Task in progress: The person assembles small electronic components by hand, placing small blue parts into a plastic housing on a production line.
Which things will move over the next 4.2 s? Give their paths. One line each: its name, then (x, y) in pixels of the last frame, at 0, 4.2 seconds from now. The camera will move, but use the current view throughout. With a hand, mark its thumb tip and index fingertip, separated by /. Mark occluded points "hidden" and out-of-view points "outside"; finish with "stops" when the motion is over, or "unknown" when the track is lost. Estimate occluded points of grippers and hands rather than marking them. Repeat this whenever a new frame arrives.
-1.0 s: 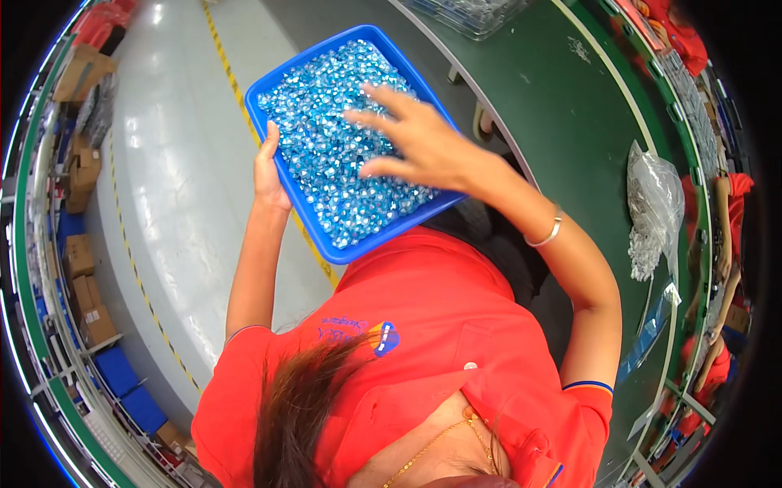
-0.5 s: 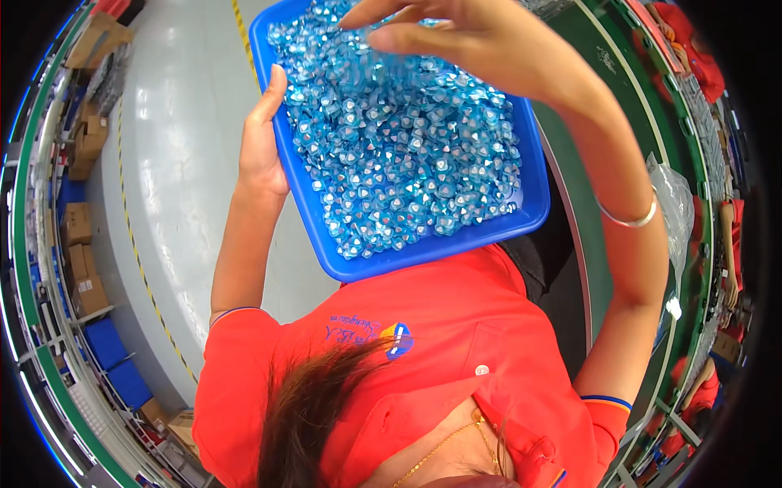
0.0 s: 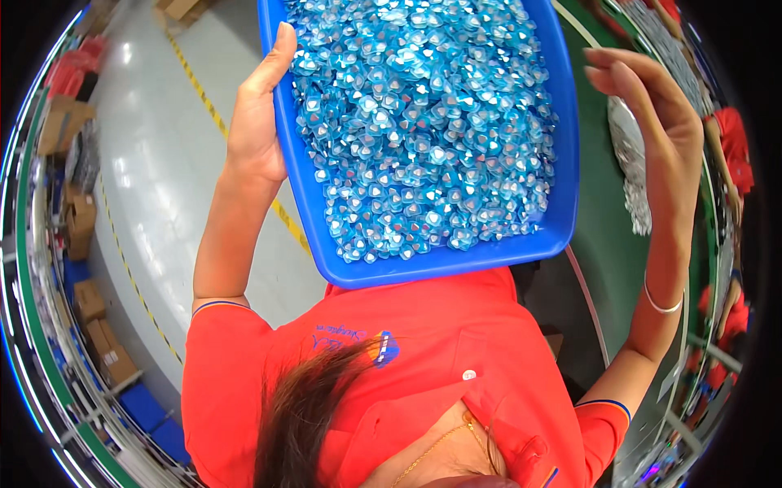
blue tray of small blue parts: (418, 128) (613, 441)
right hand: (617, 74)/(594, 56) (693, 350)/(696, 346)

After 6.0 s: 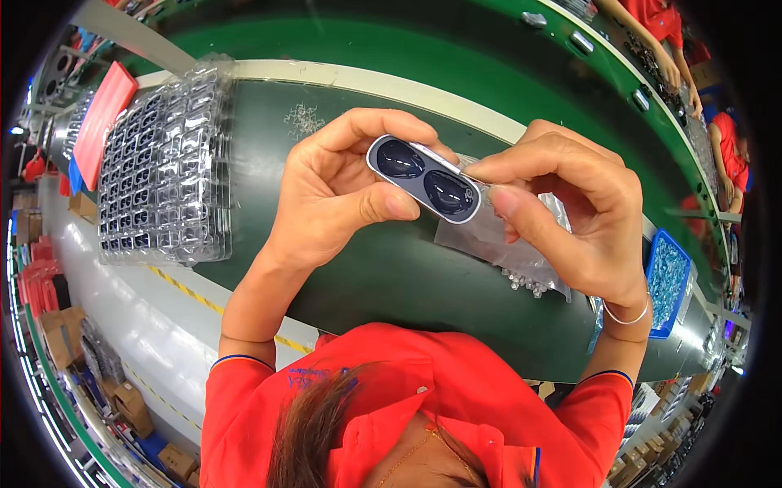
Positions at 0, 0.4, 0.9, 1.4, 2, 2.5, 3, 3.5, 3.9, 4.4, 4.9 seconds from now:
dark oval earbud case housing: (424, 178) (426, 193) (433, 214) (445, 228) (457, 244) (453, 236) (433, 20) outside outside stops
dark oval earbud case housing: hidden hidden hidden hidden hidden hidden hidden hidden hidden (131, 181) (152, 173)
left hand: (414, 213)/(420, 128) (416, 227)/(424, 147) (415, 251)/(431, 169) (434, 263)/(449, 191) (448, 268)/(460, 218) (447, 258)/(464, 211) (436, 31)/(425, 9) (421, 1)/outside (140, 136)/(140, 123) (146, 178)/(143, 169) (199, 162)/(178, 133)
right hand: (507, 199)/(480, 174) (516, 207)/(486, 182) (518, 228)/(488, 205) (492, 242)/(483, 216) (487, 250)/(489, 240) (478, 234)/(484, 229) (523, 218)/(518, 205) (511, 230)/(502, 220) (527, 216)/(528, 211) (525, 225)/(523, 214) (509, 218)/(496, 210)

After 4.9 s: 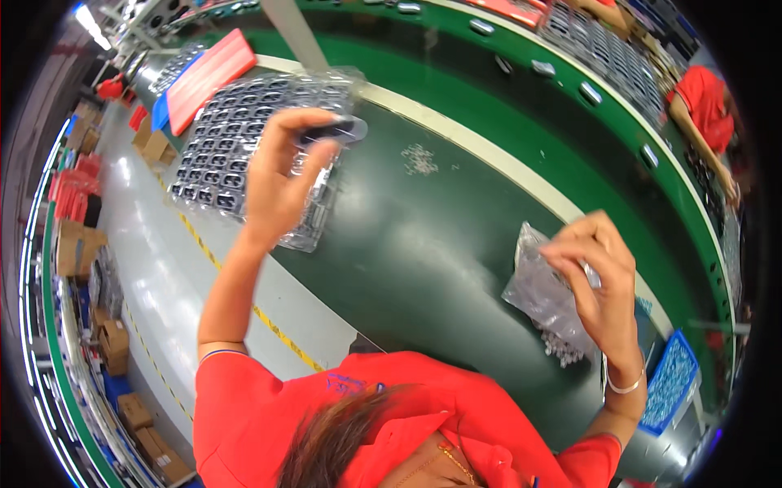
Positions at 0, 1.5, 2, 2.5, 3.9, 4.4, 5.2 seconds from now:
dark oval earbud case housing: (332, 131) (517, 239) (520, 235) (516, 74) (492, 62) hidden hidden
dark oval earbud case housing: hidden hidden hidden hidden (227, 121) (539, 222) (529, 229)
left hand: (334, 145)/(325, 114) (504, 265)/(516, 216) (500, 258)/(517, 215) (515, 82)/(505, 63) (241, 121)/(239, 112) (521, 237)/(527, 188) (516, 257)/(519, 200)
right hand: (560, 256)/(553, 246) (533, 256)/(534, 244) (528, 244)/(529, 233) (558, 266)/(557, 259) (583, 284)/(583, 282) (580, 243)/(571, 220) (568, 250)/(558, 229)

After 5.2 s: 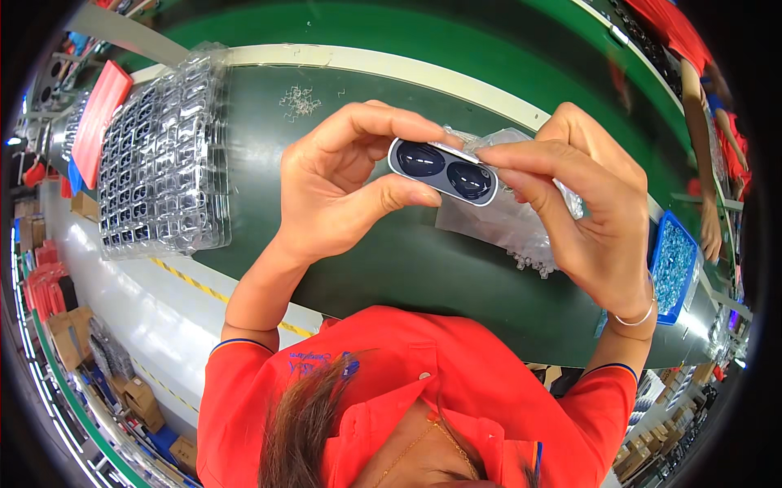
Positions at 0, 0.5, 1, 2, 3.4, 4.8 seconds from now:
dark oval earbud case housing: (442, 171) (459, 210) (461, 212) (439, 85) outside hidden
dark oval earbud case housing: hidden hidden hidden hidden (130, 136) (449, 171)
left hand: (439, 209)/(423, 129) (450, 237)/(440, 172) (453, 236)/(450, 174) (441, 103)/(429, 62) (149, 128)/(147, 120) (438, 194)/(441, 122)
right hand: (518, 180)/(493, 156) (500, 219)/(499, 196) (494, 219)/(500, 200) (526, 170)/(522, 161) (532, 187)/(530, 180) (525, 176)/(508, 158)

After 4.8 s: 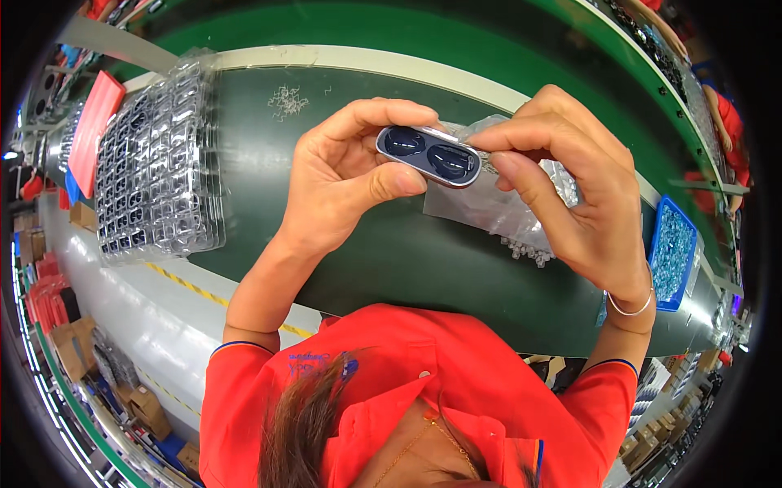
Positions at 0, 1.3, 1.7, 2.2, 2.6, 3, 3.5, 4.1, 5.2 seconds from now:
dark oval earbud case housing: (428, 155) (446, 183) outside outside outside outside hidden hidden hidden
dark oval earbud case housing: hidden hidden hidden hidden (138, 111) (144, 99) (315, 129) (425, 169) (445, 202)
left hand: (420, 180)/(421, 108) (440, 210)/(442, 140) outside outside (138, 115)/(138, 105) (148, 117)/(146, 106) (329, 146)/(318, 88) (417, 196)/(425, 110) (445, 227)/(446, 154)
right hand: (510, 158)/(490, 140) (488, 179)/(478, 166) (502, 174)/(495, 164) (515, 194)/(515, 186) (528, 193)/(520, 185) (537, 203)/(528, 193) (522, 148)/(514, 134) (514, 175)/(490, 151) (482, 208)/(482, 177)

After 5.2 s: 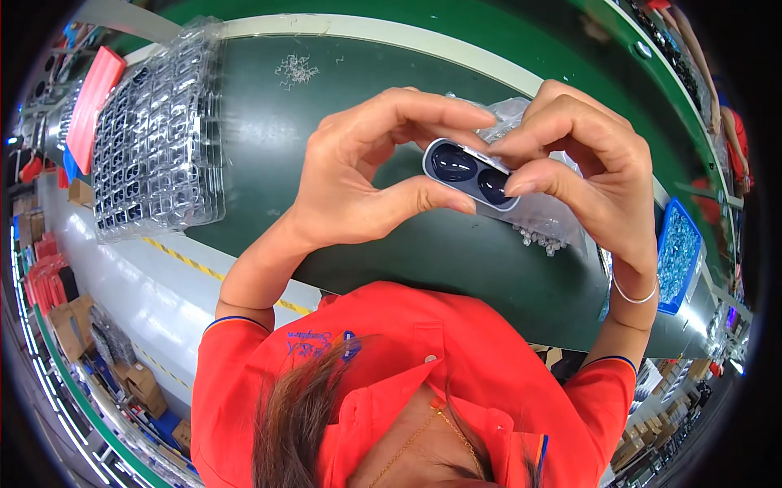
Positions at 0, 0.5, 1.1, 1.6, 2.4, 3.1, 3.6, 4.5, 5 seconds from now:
dark oval earbud case housing: (472, 174) (475, 54) outside outside outside hidden hidden hidden hidden
dark oval earbud case housing: hidden hidden hidden (137, 70) (157, 48) (426, 123) (425, 135) (471, 194) (466, 195)
left hand: (467, 203)/(475, 124) (461, 88)/(452, 30) outside (136, 71)/(136, 59) (166, 57)/(161, 47) (423, 171)/(423, 68) (425, 182)/(426, 85) (468, 224)/(493, 148) (463, 227)/(482, 153)
right hand: (510, 184)/(511, 152) (531, 154)/(520, 137) (523, 173)/(515, 163) (538, 173)/(538, 166) (529, 170)/(515, 155) (526, 142)/(499, 110) (519, 154)/(489, 121) (512, 209)/(510, 180) (498, 207)/(507, 192)

